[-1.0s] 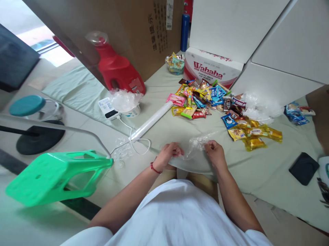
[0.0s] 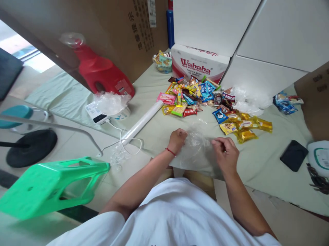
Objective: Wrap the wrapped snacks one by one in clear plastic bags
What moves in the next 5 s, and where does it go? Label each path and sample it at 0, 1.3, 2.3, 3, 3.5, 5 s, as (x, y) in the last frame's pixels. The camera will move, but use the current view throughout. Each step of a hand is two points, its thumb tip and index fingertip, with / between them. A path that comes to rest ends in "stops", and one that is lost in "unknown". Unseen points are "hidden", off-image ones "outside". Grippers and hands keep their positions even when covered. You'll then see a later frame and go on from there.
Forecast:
clear plastic wrap sheet: (197, 145) (198, 147) (193, 134) (194, 137) (203, 134) (192, 139)
left hand: (187, 133)/(185, 136) (186, 140)/(180, 141) (171, 121)/(177, 129) (168, 128)/(170, 125) (189, 127)/(195, 126) (187, 136)/(192, 131)
right hand: (212, 142)/(213, 141) (217, 144)/(219, 146) (212, 133)/(213, 134) (215, 149)/(216, 143) (201, 143)/(199, 136) (194, 139)/(192, 131)

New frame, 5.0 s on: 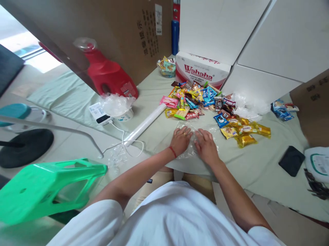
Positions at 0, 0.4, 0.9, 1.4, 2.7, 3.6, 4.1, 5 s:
clear plastic wrap sheet: (194, 142) (194, 142) (195, 145) (194, 148) (192, 148) (194, 152) (193, 149) (193, 142)
green-edged snack packet: (181, 113) (181, 113) (200, 106) hidden (191, 141) (191, 141) (188, 140) (193, 139)
small beige and brown snack packet: hidden hidden hidden (199, 114) (198, 112) (195, 135) (187, 138) (193, 138)
left hand: (189, 139)/(194, 135) (185, 137)/(185, 128) (185, 137)/(185, 127) (183, 136)/(185, 128) (178, 137)/(180, 128) (178, 137)/(181, 128) (178, 137)/(181, 128) (170, 151)/(174, 151)
right hand: (196, 142)/(194, 134) (206, 139)/(202, 138) (197, 112)/(195, 106) unknown

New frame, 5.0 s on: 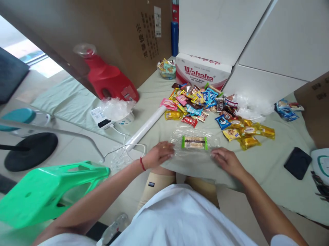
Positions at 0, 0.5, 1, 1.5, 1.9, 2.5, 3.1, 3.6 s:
clear plastic wrap sheet: (194, 145) (194, 137) (197, 139) (191, 141) (185, 139) (198, 145) (198, 146) (200, 148)
green-edged snack packet: (194, 143) (194, 143) (196, 141) (193, 143) (189, 142) (195, 145) (199, 147) (200, 149)
left hand: (172, 155)/(176, 154) (168, 121)/(170, 119) (189, 143)/(197, 139) (188, 146)/(197, 144) (170, 124)/(173, 126) (188, 138)/(188, 143) (194, 142)/(187, 139) (197, 153)/(200, 150)
right hand: (213, 154)/(210, 155) (215, 131)/(215, 130) (198, 129)/(198, 130) (197, 142)/(191, 140) (193, 149)/(188, 145) (193, 151)/(187, 149) (210, 149)/(208, 149) (206, 147)/(200, 147)

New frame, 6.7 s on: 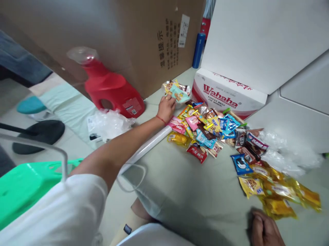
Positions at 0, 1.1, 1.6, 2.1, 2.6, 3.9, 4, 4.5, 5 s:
clear plastic bowl: (177, 95) outside hidden hidden hidden hidden hidden hidden hidden
bunch of snack packets with mint-green packet: (177, 91) (205, 122) stops
crumpled clear plastic bag: hidden hidden hidden hidden (284, 173) (190, 216) (184, 214) (203, 211) (195, 214)
left hand: (177, 101)/(175, 107) (236, 208)/(236, 208) (161, 188)/(163, 187) (166, 193)/(171, 192) (163, 198)/(168, 200) (182, 216)/(182, 207) (183, 218)/(183, 208) (172, 207)/(174, 201) (189, 223)/(179, 214)
right hand: (255, 219)/(252, 213) outside unknown

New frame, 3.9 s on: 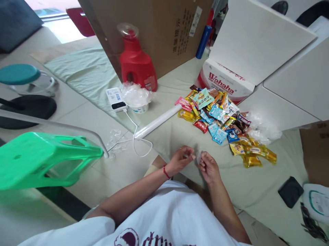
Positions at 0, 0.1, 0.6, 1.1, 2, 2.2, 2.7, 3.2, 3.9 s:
crumpled clear plastic bag: (199, 156) (196, 155) (207, 155) (203, 156) (195, 159) (197, 155) (202, 158) (200, 154) (203, 157)
left hand: (195, 155)/(192, 154) (196, 155)/(193, 155) (190, 149)/(187, 151) (200, 158)/(191, 158) (193, 145)/(187, 153) (192, 144)/(190, 152) (195, 151)/(193, 155) stops
right hand: (202, 154)/(203, 159) (198, 155)/(199, 159) (216, 159)/(217, 163) (214, 160)/(216, 155) (202, 161)/(199, 161) (205, 155)/(202, 157) (215, 154)/(214, 157) (201, 161)/(202, 156) (211, 156)/(210, 157)

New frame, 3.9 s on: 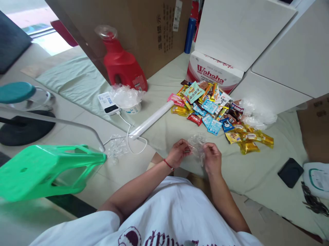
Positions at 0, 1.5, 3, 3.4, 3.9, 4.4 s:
crumpled clear plastic bag: (197, 148) (205, 144) (210, 150) (210, 147) (211, 148) (208, 150)
left hand: (190, 142)/(187, 146) (201, 140)/(199, 141) (210, 171)/(209, 158) (213, 158)/(213, 159) (212, 156)/(210, 157) (209, 154)/(206, 157)
right hand: (205, 146)/(205, 147) (215, 149)/(213, 147) (220, 160)/(220, 162) (218, 157)/(216, 158) (216, 156)/(215, 157) (212, 157)/(213, 159)

